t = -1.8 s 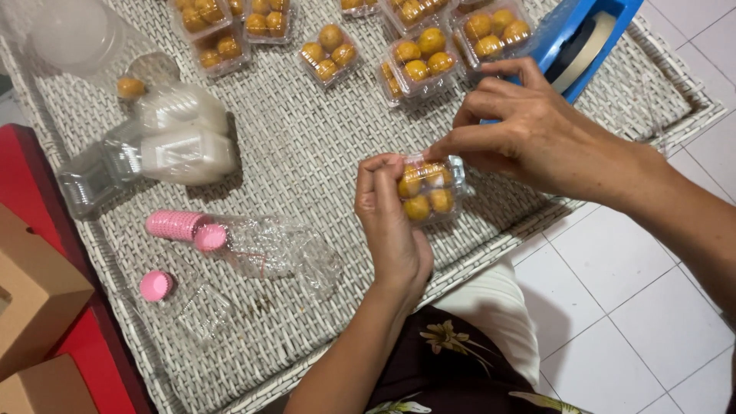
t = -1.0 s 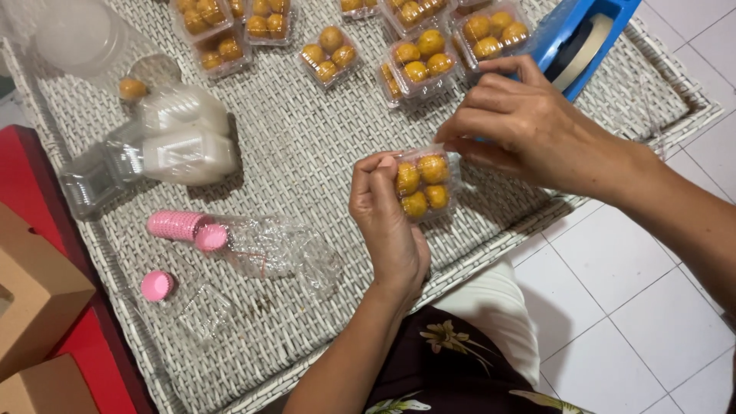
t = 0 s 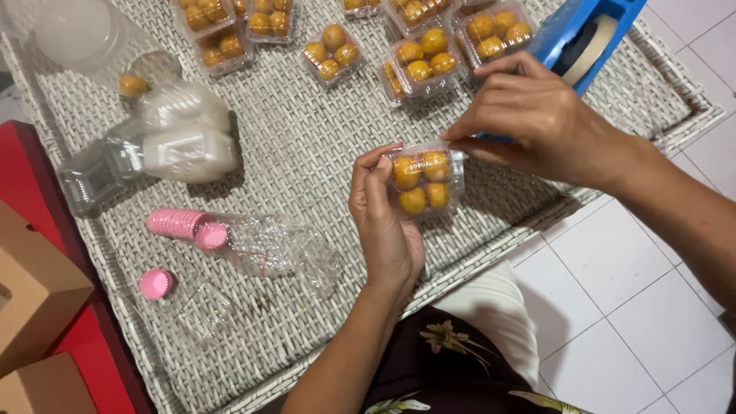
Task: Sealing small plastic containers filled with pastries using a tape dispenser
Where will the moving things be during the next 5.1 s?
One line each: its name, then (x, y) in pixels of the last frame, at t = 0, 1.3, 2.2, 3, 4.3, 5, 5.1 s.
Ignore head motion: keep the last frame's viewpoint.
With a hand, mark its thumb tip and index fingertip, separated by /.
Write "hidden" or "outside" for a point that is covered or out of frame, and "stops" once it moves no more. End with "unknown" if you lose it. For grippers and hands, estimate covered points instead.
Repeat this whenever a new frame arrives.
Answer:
clear plastic box of four pastries: (422, 182) (422, 185) (423, 181) (434, 187) (461, 178) (471, 179) (472, 179)
left hand: (383, 165)/(390, 155) (386, 168)/(393, 160) (390, 170)/(387, 163) (430, 176)/(404, 156) (430, 165)/(445, 153) (455, 157)/(461, 144) (453, 157)/(459, 145)
right hand: (450, 155)/(451, 140) (421, 148)/(429, 156) (426, 140)/(437, 146) (448, 150)/(455, 161) (479, 157)/(474, 148) (502, 144)/(490, 130) (503, 146)/(490, 132)

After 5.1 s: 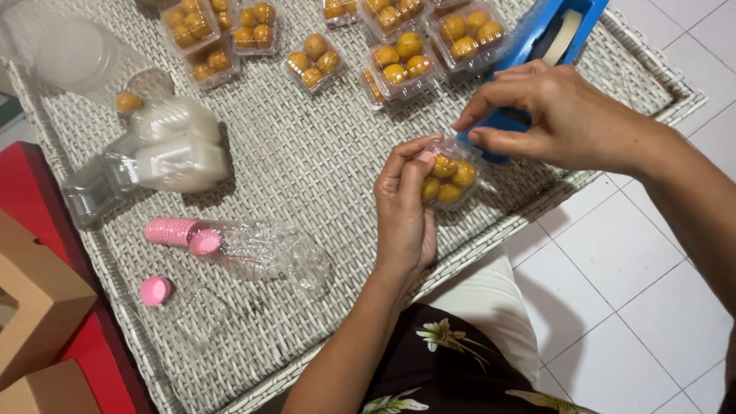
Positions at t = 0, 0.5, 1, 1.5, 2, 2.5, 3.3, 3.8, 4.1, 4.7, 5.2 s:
left hand: (428, 157)/(433, 144) (427, 151)/(432, 143) (433, 150)/(440, 139) (426, 147)/(434, 139) (429, 148)/(434, 141) (427, 148)/(433, 143) (425, 152)/(432, 144) (425, 150)/(432, 143) (426, 147)/(433, 140) (430, 150)/(435, 143) (439, 146)/(433, 145)
right hand: (473, 143)/(462, 131) (469, 146)/(458, 136) (454, 150)/(456, 146) (452, 151)/(449, 141) (455, 147)/(453, 135) (471, 150)/(457, 134) (463, 122)/(460, 118) (458, 133)/(452, 129) (460, 135)/(446, 131) (459, 142)/(454, 136) (462, 145)/(457, 141)

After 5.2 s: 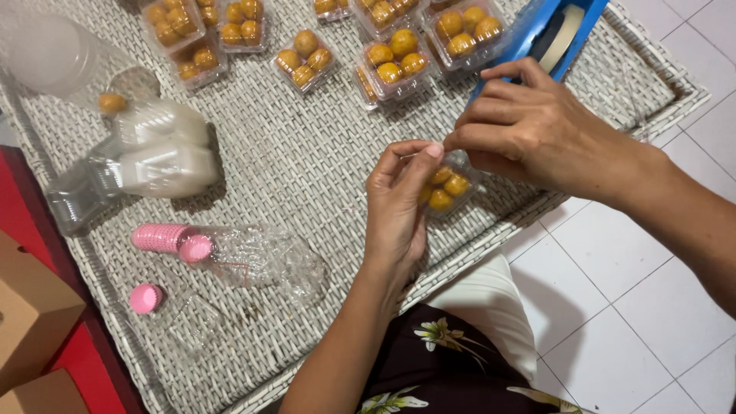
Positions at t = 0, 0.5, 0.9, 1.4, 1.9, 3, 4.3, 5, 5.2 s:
clear plastic box of four pastries: (444, 182) (445, 173) (448, 173) (451, 173) (448, 169) (441, 174) stops
left hand: (436, 150)/(430, 149) (432, 143)/(428, 142) (437, 142)/(431, 141) (438, 137)/(432, 140) (433, 137)/(429, 137) (424, 147)/(419, 147) (422, 136)/(416, 136) (425, 137)/(422, 136) (428, 139)/(423, 137)
right hand: (460, 149)/(455, 145) (453, 141)/(459, 126) (451, 144)/(457, 135) (462, 122)/(466, 138) (456, 120)/(491, 135) (454, 123)/(479, 129) (432, 143)/(438, 128) (444, 149)/(454, 138) (446, 152)/(457, 143)

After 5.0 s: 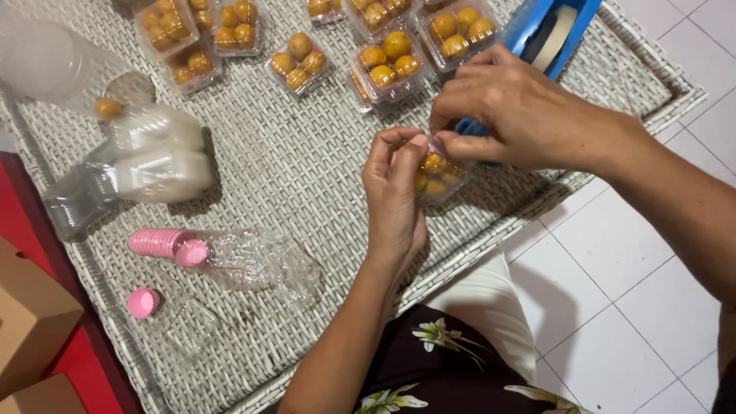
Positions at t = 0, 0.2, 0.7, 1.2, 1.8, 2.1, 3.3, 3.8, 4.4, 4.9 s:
clear plastic box of four pastries: (436, 173) (436, 173) (443, 171) (445, 171) (442, 167) (444, 165) (448, 160) (449, 161) (453, 158) (452, 156)
left hand: (418, 139)/(415, 138) (422, 141)/(417, 139) (417, 141)/(425, 128) (418, 142)/(425, 142) (408, 142)/(414, 141) (413, 144)/(415, 140) (464, 151)/(448, 128) stops
right hand: (437, 151)/(448, 140) (439, 154)/(451, 145) (463, 121)/(467, 115) (454, 138)/(456, 132) (458, 153)/(457, 132) (462, 142)/(461, 133) (482, 113)/(490, 108) (471, 106)/(491, 115) (485, 105)/(488, 112) (480, 107)/(489, 116)

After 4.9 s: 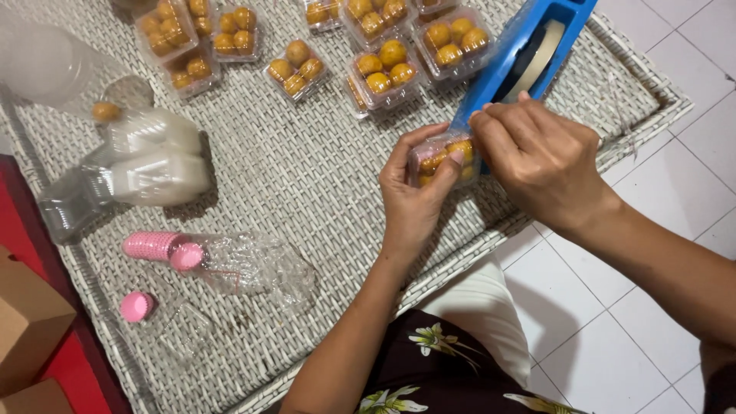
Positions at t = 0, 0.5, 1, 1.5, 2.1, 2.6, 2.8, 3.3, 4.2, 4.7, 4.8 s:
clear plastic box of four pastries: (445, 161) (425, 178) (410, 185) (409, 187) (412, 187) (413, 186) (412, 185) (412, 187) (406, 184) stops
left hand: (460, 155)/(445, 131) (439, 177)/(422, 148) (424, 184)/(401, 155) (422, 184)/(403, 162) (425, 185)/(406, 177) (421, 179)/(402, 171) (421, 179)/(403, 168) (419, 177)/(406, 168) (407, 165)/(402, 174) (401, 166)/(398, 168) (400, 166)/(396, 168)
right hand: (472, 114)/(480, 122) (439, 154)/(460, 140) (434, 138)/(452, 146) (448, 130)/(461, 154) (460, 127)/(471, 157) (445, 153)/(456, 154) (444, 153)/(453, 154) (450, 153)/(427, 159) (436, 158)/(447, 148) (450, 179)/(453, 157) (449, 155)/(449, 138)

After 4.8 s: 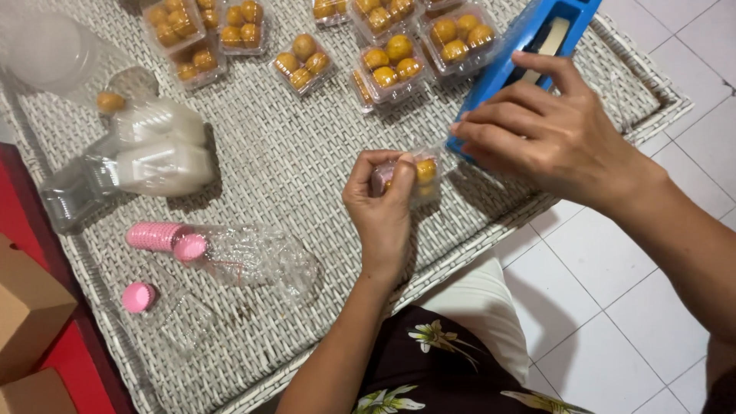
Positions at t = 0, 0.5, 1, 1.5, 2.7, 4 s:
clear plastic box of four pastries: (408, 178) (411, 175) (414, 174) (424, 165) stops
left hand: (407, 160)/(404, 162) (406, 155)/(402, 160) (411, 153)/(406, 159) (420, 154)/(414, 154) (430, 147)/(432, 142) (430, 150)/(430, 148)
right hand: (456, 150)/(457, 133) (447, 142)/(457, 136) (441, 142)/(446, 141) (460, 159)/(449, 141) (466, 140)/(461, 140) (446, 154)/(455, 139)

